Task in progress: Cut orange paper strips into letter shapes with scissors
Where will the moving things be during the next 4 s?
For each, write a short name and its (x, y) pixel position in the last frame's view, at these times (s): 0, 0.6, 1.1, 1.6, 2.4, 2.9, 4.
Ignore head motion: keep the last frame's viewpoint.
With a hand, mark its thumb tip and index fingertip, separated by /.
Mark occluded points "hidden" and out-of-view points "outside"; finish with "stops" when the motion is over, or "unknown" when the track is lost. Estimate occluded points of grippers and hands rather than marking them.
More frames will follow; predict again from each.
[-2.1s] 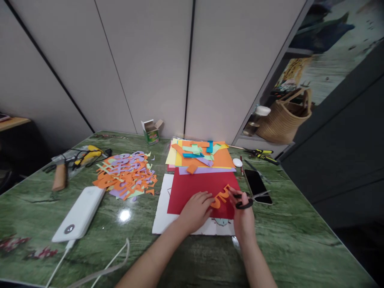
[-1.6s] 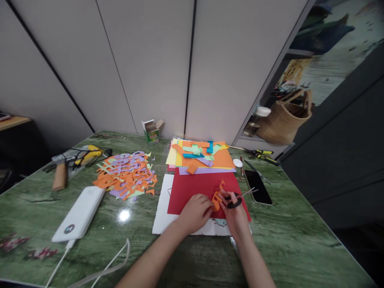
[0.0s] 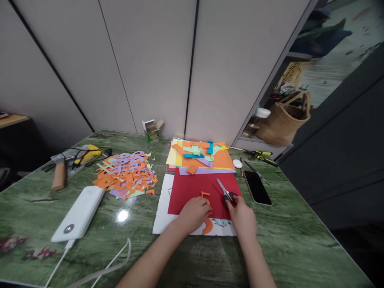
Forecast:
left hand: (211, 213)/(212, 212) (210, 213)/(211, 211) (210, 211)/(210, 208) (209, 211)/(209, 208) (208, 210)/(208, 209) (205, 209)/(206, 209) (205, 207)/(207, 208)
right hand: (228, 201)/(234, 198) (260, 190)/(274, 192) (264, 188)/(267, 195) (260, 191)/(267, 195) (273, 191)/(273, 194) (262, 181)/(260, 175) (268, 187)/(263, 183)

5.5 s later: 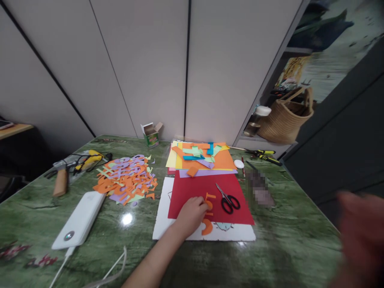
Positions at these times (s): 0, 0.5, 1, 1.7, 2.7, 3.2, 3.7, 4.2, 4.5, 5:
orange paper character cutout: (209, 210) (208, 210) (208, 206) (209, 209) (209, 211) (209, 212) (208, 213) (203, 219) stops
left hand: (205, 211)/(209, 211) (204, 208)/(209, 210) (205, 206)/(206, 204) (207, 207)/(209, 204) (207, 209)/(211, 206) (206, 209)/(211, 205) (207, 209)/(210, 206) (206, 202)/(206, 203) (204, 198)/(203, 203) (203, 197)/(203, 195)

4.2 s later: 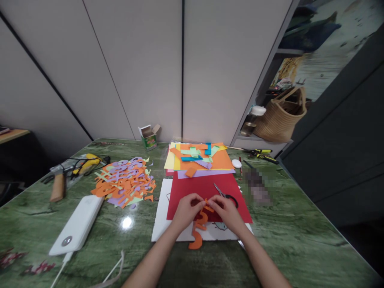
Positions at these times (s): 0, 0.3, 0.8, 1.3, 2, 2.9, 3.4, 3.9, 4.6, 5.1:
left hand: (205, 202)/(205, 204) (202, 199)/(202, 204) (201, 198)/(202, 196) (206, 200)/(207, 194) (200, 201)/(205, 196) (204, 202)/(204, 198) (201, 200)/(203, 197) (200, 200)/(203, 197) (201, 200)/(203, 196) (203, 201)/(204, 191)
right hand: (210, 201)/(208, 207) (211, 201)/(210, 203) (211, 200)/(212, 203) (208, 203)/(211, 205) (210, 202)/(212, 204) (211, 198)/(213, 202) (208, 202)/(211, 198) (209, 203)/(210, 197) (210, 204)/(210, 195) (212, 200)/(214, 192)

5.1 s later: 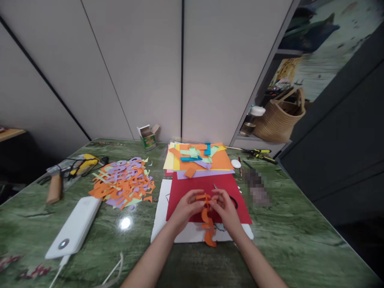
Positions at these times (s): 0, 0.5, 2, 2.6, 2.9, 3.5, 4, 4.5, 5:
orange paper character cutout: (207, 218) (209, 216) (203, 219) (200, 220) (201, 219) (200, 216) (197, 216) stops
right hand: (212, 201)/(213, 193) (214, 200)/(215, 192) (206, 210)/(209, 195) (208, 204)/(208, 195) (209, 202)/(210, 194) (210, 200)/(212, 194) (209, 200)/(210, 195) stops

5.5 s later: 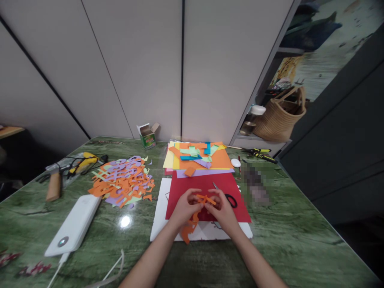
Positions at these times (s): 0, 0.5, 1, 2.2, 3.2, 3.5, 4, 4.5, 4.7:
orange paper character cutout: (194, 217) (197, 215) (200, 216) (202, 215) (203, 218) (201, 213) (205, 207) (204, 200) (202, 197)
left hand: (205, 204)/(202, 192) (203, 202)/(202, 194) (207, 205)/(206, 198) (206, 207)/(205, 200) (203, 206)/(200, 195) (201, 203)/(198, 192) (203, 200)/(199, 190) (207, 206)/(204, 196) (205, 203)/(201, 194)

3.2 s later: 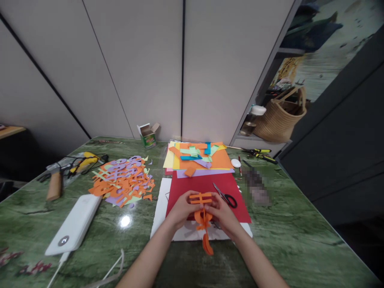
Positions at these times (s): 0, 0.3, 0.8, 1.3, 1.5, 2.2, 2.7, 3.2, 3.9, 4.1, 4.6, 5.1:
orange paper character cutout: (203, 218) (201, 214) (205, 207) (204, 200) (202, 197) (201, 197) (199, 195) (203, 196) stops
left hand: (203, 206)/(200, 195) (200, 203)/(198, 192) (203, 200)/(199, 190) (207, 206)/(204, 196) (205, 203)/(201, 194) (207, 207)/(204, 193) (204, 202)/(201, 190) (208, 209)/(205, 194) (208, 211)/(207, 195) (208, 211)/(207, 195) (209, 214)/(208, 197) (210, 215)/(210, 198)
right hand: (207, 206)/(207, 196) (204, 207)/(206, 196) (209, 201)/(212, 192) (209, 200)/(214, 190) (207, 205)/(210, 191) (211, 200)/(213, 191) (205, 205)/(209, 192) (211, 200)/(213, 190) stops

